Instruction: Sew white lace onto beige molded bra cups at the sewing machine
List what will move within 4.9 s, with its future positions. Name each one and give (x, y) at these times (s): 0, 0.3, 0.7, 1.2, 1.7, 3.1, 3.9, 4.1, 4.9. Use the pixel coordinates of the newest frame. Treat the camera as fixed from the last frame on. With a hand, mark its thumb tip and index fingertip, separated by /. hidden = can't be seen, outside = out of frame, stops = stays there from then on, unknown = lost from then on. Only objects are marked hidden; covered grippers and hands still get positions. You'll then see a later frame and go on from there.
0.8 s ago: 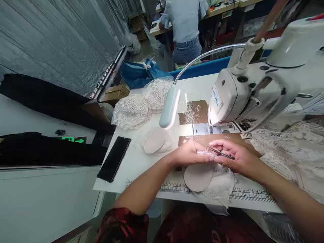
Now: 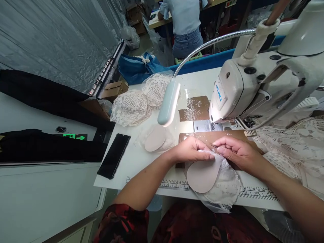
black thread snips: (223, 150) (224, 151) (231, 147) hidden hidden (233, 152) (225, 151) (233, 144) (215, 139)
beige bra cup with white lace: (208, 175) (211, 176) (214, 163) (210, 162) (211, 160) (217, 174) (217, 172) (217, 170) (236, 178)
beige bra cup with white lace: (156, 138) (156, 138) (156, 138) (156, 138) (156, 138) (156, 138) (156, 138) (156, 138) (191, 154)
left hand: (217, 158)/(210, 162) (197, 161)/(202, 153) (187, 147)/(182, 155) (193, 173)/(188, 181) (191, 173)/(188, 179) (219, 157)/(214, 153) (219, 154)/(217, 155) (212, 152)/(206, 152) (194, 141)/(191, 139)
right hand: (215, 151)/(210, 149) (215, 155)/(216, 159) (221, 151)/(224, 151) (217, 172)/(199, 169) (216, 173)/(198, 168) (221, 153)/(219, 150) (220, 151)/(214, 149) (226, 146)/(221, 140) (207, 144)/(202, 140)

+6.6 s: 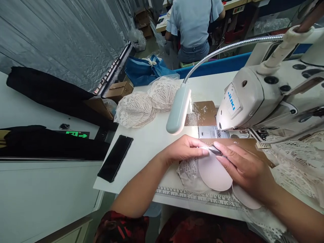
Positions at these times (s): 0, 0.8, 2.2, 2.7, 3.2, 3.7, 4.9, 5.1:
black thread snips: (215, 151) hidden (226, 156) (226, 157) (226, 159) (212, 181) hidden hidden
beige bra cup with white lace: (213, 171) (214, 174) (205, 170) (207, 173) (207, 177) (198, 176) (197, 174) (199, 168)
left hand: (210, 154)/(214, 153) (211, 155)/(210, 159) (213, 152)/(216, 153) (216, 155)/(215, 159) (218, 160)/(214, 164) (213, 157)/(205, 161) (202, 140)/(202, 141) (195, 138)/(195, 134)
right hand: (221, 158)/(216, 143) (223, 156)/(216, 145) (225, 157)/(219, 145) (225, 155)/(218, 146) (222, 158)/(221, 160) (220, 178)/(215, 183) (204, 153)/(198, 144) (213, 149)/(207, 141)

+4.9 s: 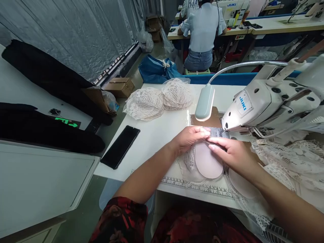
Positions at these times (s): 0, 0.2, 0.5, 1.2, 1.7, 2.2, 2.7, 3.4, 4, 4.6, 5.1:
beige bra cup with white lace: (244, 185) (244, 185) (244, 185) (237, 187) (235, 184) (238, 187) (239, 187) (241, 185) (242, 182) (245, 182) (245, 182)
beige bra cup with white lace: (207, 161) (207, 158) (209, 158) (212, 147) (214, 142) (211, 136) (208, 136) (208, 133) (208, 133) (207, 129) (207, 126)
left hand: (212, 134)/(210, 136) (206, 132)/(203, 130) (198, 147)/(201, 143) (218, 155)/(220, 145) (211, 145)/(219, 141) (221, 148)/(223, 146) (217, 149)/(221, 146) (217, 148)/(220, 146) (216, 146)/(217, 145) (218, 142)/(216, 142) (218, 141)/(218, 138)
right hand: (211, 146)/(205, 139) (218, 144)/(212, 138) (238, 148)/(233, 141) (229, 151)/(222, 145) (228, 148)/(222, 143) (231, 153)/(221, 152) (232, 152)/(221, 147) (232, 153)/(220, 148) (234, 153)/(220, 147) (230, 154)/(218, 146) (229, 155)/(218, 148)

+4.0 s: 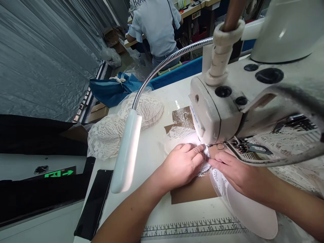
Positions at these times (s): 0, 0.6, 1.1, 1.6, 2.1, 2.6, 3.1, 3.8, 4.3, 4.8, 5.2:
black thread snips: (259, 148) (259, 148) (259, 148) (259, 148) (251, 154) (242, 159) (232, 166) (219, 167) (216, 172) (214, 171) (216, 169)
beige bra cup with white lace: (248, 208) (253, 213) stops
beige bra cup with white lace: (189, 147) (187, 142) (185, 139) (185, 139) (183, 139) (187, 179) (191, 194) (199, 204) (198, 210) (200, 210) (189, 201)
left hand: (202, 163)/(205, 158) (203, 157)/(202, 154) (202, 156)/(202, 149) (202, 157)/(204, 152) (203, 157)/(203, 147) (200, 181)/(193, 161) (190, 172)/(188, 176) (206, 183)/(208, 177) (211, 189)/(208, 187) (208, 184)/(209, 183) (184, 183)/(187, 168)
right hand: (226, 166)/(208, 161) (225, 162)/(208, 156) (224, 163)/(210, 158) (222, 160)/(211, 155) (234, 151)/(222, 148) (249, 150)/(235, 150) (222, 175)/(209, 159) (213, 174)/(202, 161) (209, 179)/(205, 174) (205, 178)/(199, 160) (208, 177)/(214, 182)

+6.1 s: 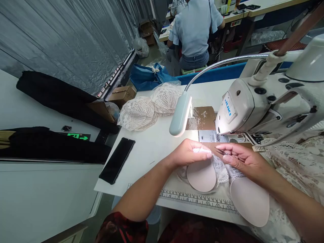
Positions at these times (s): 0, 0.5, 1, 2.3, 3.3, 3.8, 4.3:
black thread snips: (227, 155) (219, 157) (222, 155) (225, 153) (224, 154) (259, 182) (184, 143)
beige bra cup with white lace: (249, 199) (249, 199) (249, 199) (249, 199) (249, 199) (240, 203) (152, 161)
beige bra cup with white lace: (202, 173) (204, 178) (205, 181) (206, 152) (202, 143) (200, 144) (153, 153)
left hand: (213, 157)/(212, 156) (217, 163)/(215, 161) (220, 165)/(219, 164) (210, 153)/(214, 142) (210, 146)/(214, 138) (204, 146)/(207, 138) (146, 146)/(145, 148)
right hand: (222, 156)/(216, 148) (216, 158)/(213, 159) (215, 159)/(213, 153) (229, 153)/(220, 147) (226, 154)/(217, 145) (253, 180)/(247, 177) (180, 147)/(170, 138)

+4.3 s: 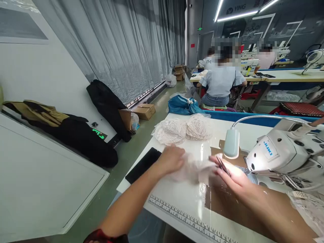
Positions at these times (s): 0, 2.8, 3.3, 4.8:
black thread snips: (223, 166) (292, 231) (234, 202) outside
beige bra cup with white lace: (205, 171) (222, 210) (224, 228) outside
left hand: (181, 160)/(180, 161) (229, 202)/(222, 185) (229, 224)/(226, 210) outside/(243, 203)
right hand: (219, 169)/(209, 158) (278, 231)/(256, 209) (235, 204)/(225, 212) outside

